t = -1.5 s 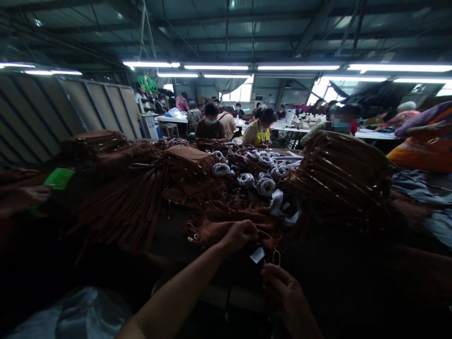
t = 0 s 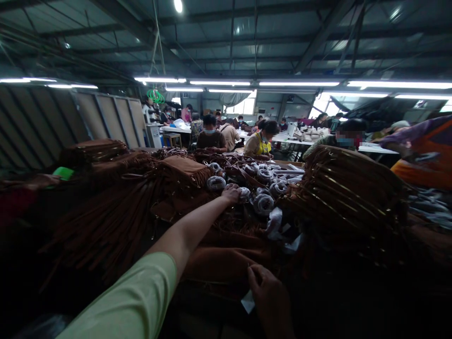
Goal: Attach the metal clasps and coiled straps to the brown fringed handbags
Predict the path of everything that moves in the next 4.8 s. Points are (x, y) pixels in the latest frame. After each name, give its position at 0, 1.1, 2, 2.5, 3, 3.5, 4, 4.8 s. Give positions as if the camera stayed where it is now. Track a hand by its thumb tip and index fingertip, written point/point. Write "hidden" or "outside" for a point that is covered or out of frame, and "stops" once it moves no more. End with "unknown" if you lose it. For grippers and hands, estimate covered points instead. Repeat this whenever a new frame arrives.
brown fringed handbag: (226, 261) (220, 269) (230, 266) (234, 263) (236, 264) (236, 256) (229, 254) (224, 252)
coiled white-wrapped strap: (243, 194) (225, 254) (209, 269) (208, 269) (207, 269) hidden hidden (225, 279)
left hand: (243, 202)/(242, 195) (218, 272)/(225, 261) (221, 259)/(222, 245) (228, 280)/(227, 258) (230, 252)/(220, 248) (245, 252)/(238, 252) (239, 258)/(239, 251) (249, 259)/(247, 260)

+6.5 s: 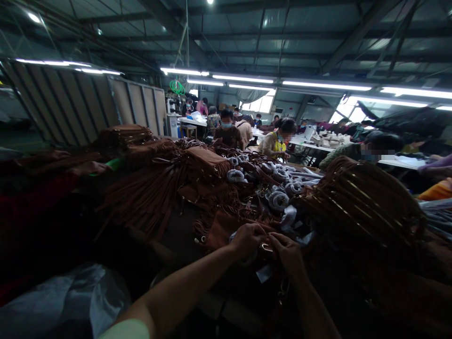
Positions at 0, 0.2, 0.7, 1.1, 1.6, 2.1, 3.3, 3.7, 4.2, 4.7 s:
brown fringed handbag: (237, 235) (236, 235) (236, 235) (237, 234) (236, 234) (238, 235) (242, 237) (246, 247) (249, 243) (250, 241)
coiled white-wrapped strap: (244, 249) (243, 249) (243, 249) (243, 248) (243, 248) (245, 249) (253, 250) (254, 310) (245, 265) (247, 265)
left hand: (268, 238)/(266, 237) (267, 236)/(266, 237) (266, 237)/(266, 237) (266, 238)/(265, 238) (268, 240)/(263, 235) (264, 241)/(261, 238) (246, 238)/(246, 227) (235, 247)/(237, 248) (235, 241)/(239, 239) (231, 232)/(234, 234)
right hand: (269, 235)/(267, 235) (267, 236)/(265, 235) (266, 236)/(265, 236) (267, 236)/(264, 237) (266, 238)/(263, 239) (265, 240)/(262, 240) (259, 246)/(261, 244) (262, 297)/(247, 285) (259, 256)/(253, 252) (261, 255)/(254, 249)

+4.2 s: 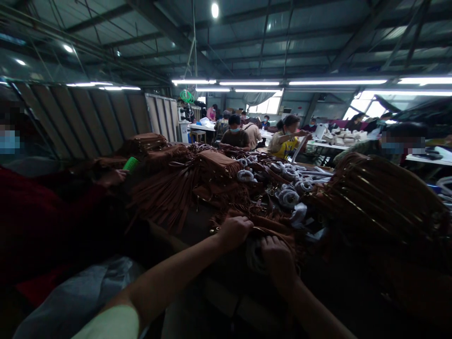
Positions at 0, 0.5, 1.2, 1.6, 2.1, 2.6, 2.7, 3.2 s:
left hand: (247, 233)/(251, 232) (243, 226)/(246, 228) (240, 228)/(245, 225) (224, 238)/(222, 236) (232, 237)/(226, 239) (227, 230)/(220, 231) (226, 229)/(219, 230) (237, 238)/(236, 237)
right hand: (270, 248)/(264, 244) (272, 247)/(265, 242) (260, 253)/(259, 253) (253, 251)/(251, 249) (238, 251)/(236, 247) (276, 261)/(276, 259) (303, 274)/(306, 279) (253, 242)/(247, 228)

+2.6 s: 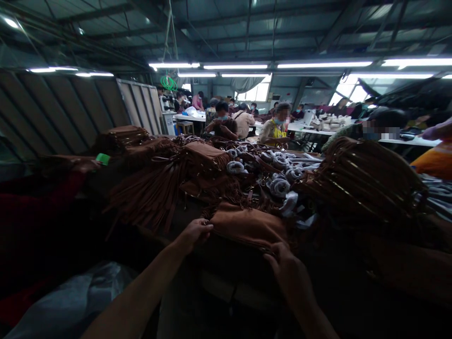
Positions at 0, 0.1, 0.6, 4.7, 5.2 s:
brown fringed handbag: (249, 228) (251, 230) (250, 231) (427, 273) (427, 273)
left hand: (217, 226)/(210, 227) (216, 226)/(209, 227) (227, 237)/(227, 234) (280, 259)/(278, 269) (215, 228)/(211, 235)
right hand: (269, 254)/(270, 251) (296, 263)/(299, 267) (245, 237)/(239, 222) (285, 234)/(278, 232) (295, 240)/(293, 242)

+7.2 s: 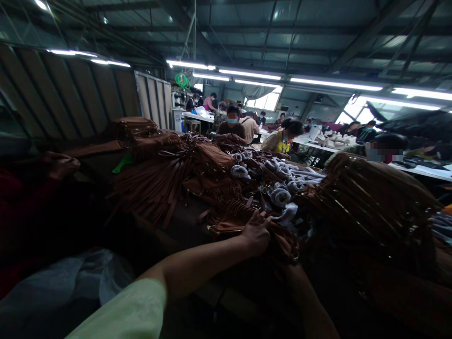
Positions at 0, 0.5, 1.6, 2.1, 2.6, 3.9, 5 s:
metal clasp with brown strap: hidden hidden hidden hidden (296, 264) (276, 255) hidden
left hand: (268, 243)/(271, 237) (268, 240)/(273, 236) (275, 256)/(275, 257) unknown
right hand: (273, 254)/(273, 245) (275, 255)/(276, 252) (287, 249)/(282, 243) (332, 256)/(329, 257) (296, 247)/(291, 246) (279, 259)/(275, 258) (278, 263)/(270, 253)

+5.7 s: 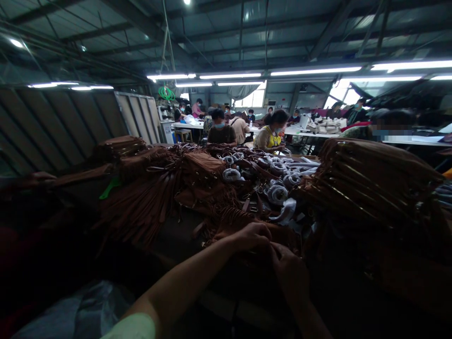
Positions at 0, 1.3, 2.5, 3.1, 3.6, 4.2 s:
coiled white-wrapped strap: (232, 175) (226, 221) (229, 227) stops
left hand: (268, 236)/(269, 235) (252, 237)/(253, 234) (264, 242)/(264, 242) (264, 237)/(264, 236) (269, 241)/(271, 242) (274, 242)/(274, 240)
right hand: (272, 247)/(269, 245) (271, 251)/(267, 253) (267, 245)/(264, 250) (280, 251)/(273, 248) (289, 233)/(291, 231) (279, 239)/(277, 238)

